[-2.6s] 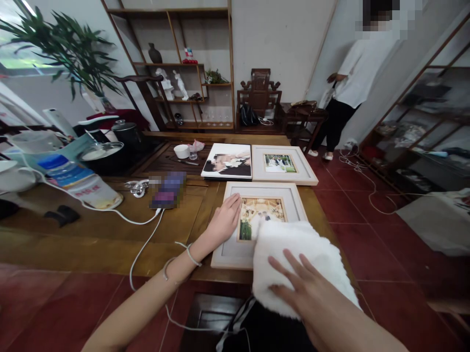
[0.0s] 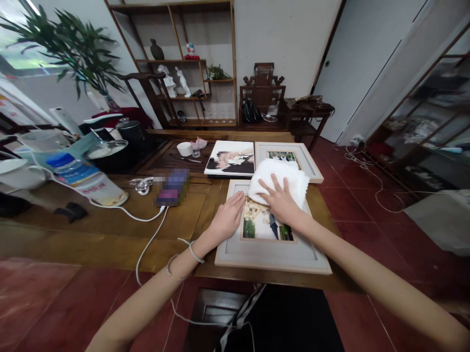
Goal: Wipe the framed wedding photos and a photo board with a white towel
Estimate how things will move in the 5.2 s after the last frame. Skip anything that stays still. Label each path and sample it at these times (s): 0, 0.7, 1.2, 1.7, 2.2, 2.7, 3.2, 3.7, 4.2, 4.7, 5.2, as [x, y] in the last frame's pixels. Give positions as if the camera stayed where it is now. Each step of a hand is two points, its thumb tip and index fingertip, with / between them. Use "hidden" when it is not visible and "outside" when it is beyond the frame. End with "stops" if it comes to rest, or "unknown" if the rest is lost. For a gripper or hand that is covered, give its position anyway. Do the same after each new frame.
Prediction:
white towel: [279, 183] [282, 206] [277, 221] [282, 196] [268, 227] [324, 227] [256, 167] [295, 187] [292, 187] [305, 246] [293, 188]
right hand: [274, 203]/[256, 194] [282, 237]/[258, 226] [276, 248]/[251, 239] [273, 215]/[256, 203] [246, 254]/[233, 244] [345, 252]/[311, 252] [265, 191]/[246, 181] [303, 198]/[279, 192] [297, 201]/[277, 193] [311, 278]/[278, 258] [291, 209]/[274, 197]

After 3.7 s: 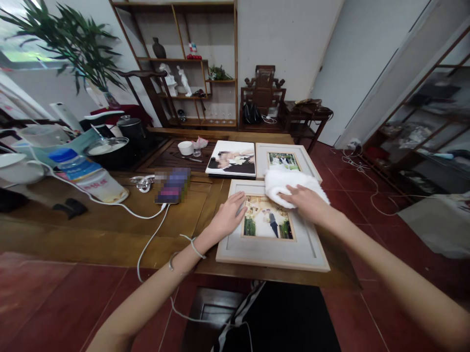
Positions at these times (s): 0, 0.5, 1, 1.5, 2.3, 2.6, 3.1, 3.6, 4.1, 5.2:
white towel: [295, 188] [292, 188] [304, 245] [293, 189] [293, 187] [296, 212] [296, 215] [299, 229] [294, 194] [293, 184]
right hand: [302, 199]/[279, 192] [296, 202]/[277, 193] [309, 276]/[278, 257] [291, 209]/[274, 197] [295, 210]/[276, 194] [296, 229]/[274, 216] [303, 244]/[274, 226] [298, 256]/[273, 239] [296, 215]/[274, 200] [292, 204]/[273, 191]

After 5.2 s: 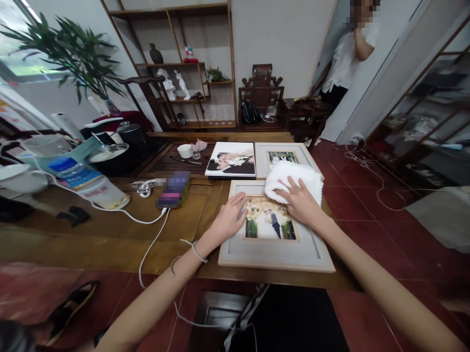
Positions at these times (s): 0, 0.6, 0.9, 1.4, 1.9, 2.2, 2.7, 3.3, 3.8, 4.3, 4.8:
white towel: [294, 183] [293, 233] [292, 184] [301, 259] [298, 185] [305, 244] [295, 194] [291, 272] [292, 180] [291, 261] [284, 176]
right hand: [294, 204]/[274, 191] [307, 267]/[269, 249] [294, 207]/[273, 195] [320, 304]/[272, 282] [296, 205]/[278, 192] [316, 282]/[274, 262] [294, 216]/[272, 203] [316, 317]/[263, 303] [292, 200]/[272, 188] [299, 301]/[257, 285] [285, 196]/[263, 188]

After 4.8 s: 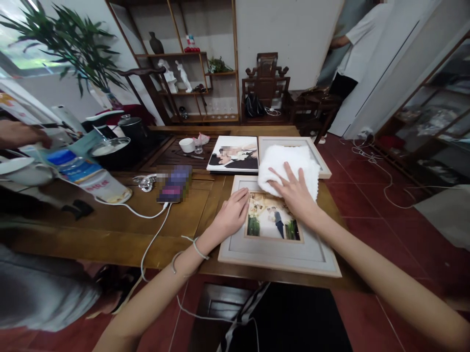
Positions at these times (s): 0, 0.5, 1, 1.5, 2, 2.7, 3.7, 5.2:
white towel: [289, 171] [291, 255] [285, 189] [279, 234] [323, 237] [259, 180] [300, 182] [318, 260]
left hand: [248, 204]/[253, 194] [248, 204]/[253, 194] [249, 201]/[253, 190] [247, 198]/[248, 184] [253, 206]/[254, 195] [253, 210]/[256, 200] [252, 210]/[253, 198] [250, 208]/[254, 195]
right hand: [290, 193]/[267, 183] [290, 290]/[256, 275] [279, 211]/[259, 199] [265, 262]/[245, 251] [331, 276]/[294, 258] [265, 195]/[244, 190] [307, 205]/[283, 193] [319, 297]/[279, 271]

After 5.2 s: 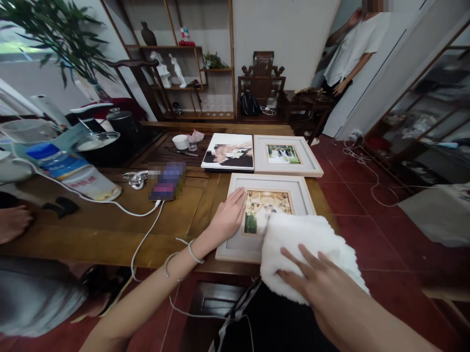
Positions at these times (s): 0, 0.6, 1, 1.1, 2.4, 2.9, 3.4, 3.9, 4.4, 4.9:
white towel: [308, 255] [297, 175] [310, 244] [308, 249] [297, 183] [304, 247] [296, 185] [296, 242] [290, 182] [289, 249]
right hand: [309, 290]/[271, 266] [296, 192]/[277, 179] [312, 277]/[275, 258] [314, 285]/[274, 263] [296, 207]/[274, 193] [313, 287]/[266, 263] [295, 209]/[273, 193] [305, 267]/[263, 250] [290, 205]/[267, 191] [307, 287]/[256, 270]

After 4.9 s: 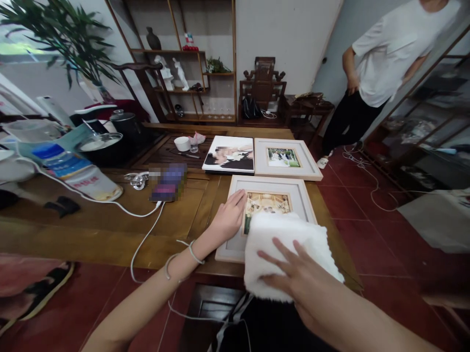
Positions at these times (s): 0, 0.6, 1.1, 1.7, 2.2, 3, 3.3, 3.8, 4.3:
white towel: [289, 252] [282, 179] [288, 243] [268, 201] [311, 229] [270, 184] [311, 184] [298, 181] [314, 248]
left hand: [243, 208]/[250, 196] [243, 208]/[249, 195] [243, 208]/[249, 196] [240, 198]/[241, 186] [246, 208]/[250, 198] stops
right hand: [306, 291]/[255, 273] [282, 197]/[259, 187] [304, 278]/[257, 261] [258, 227]/[239, 212] [320, 258]/[282, 246] [273, 199]/[257, 194] [327, 195]/[303, 185] [299, 199]/[279, 186] [314, 282]/[279, 256]

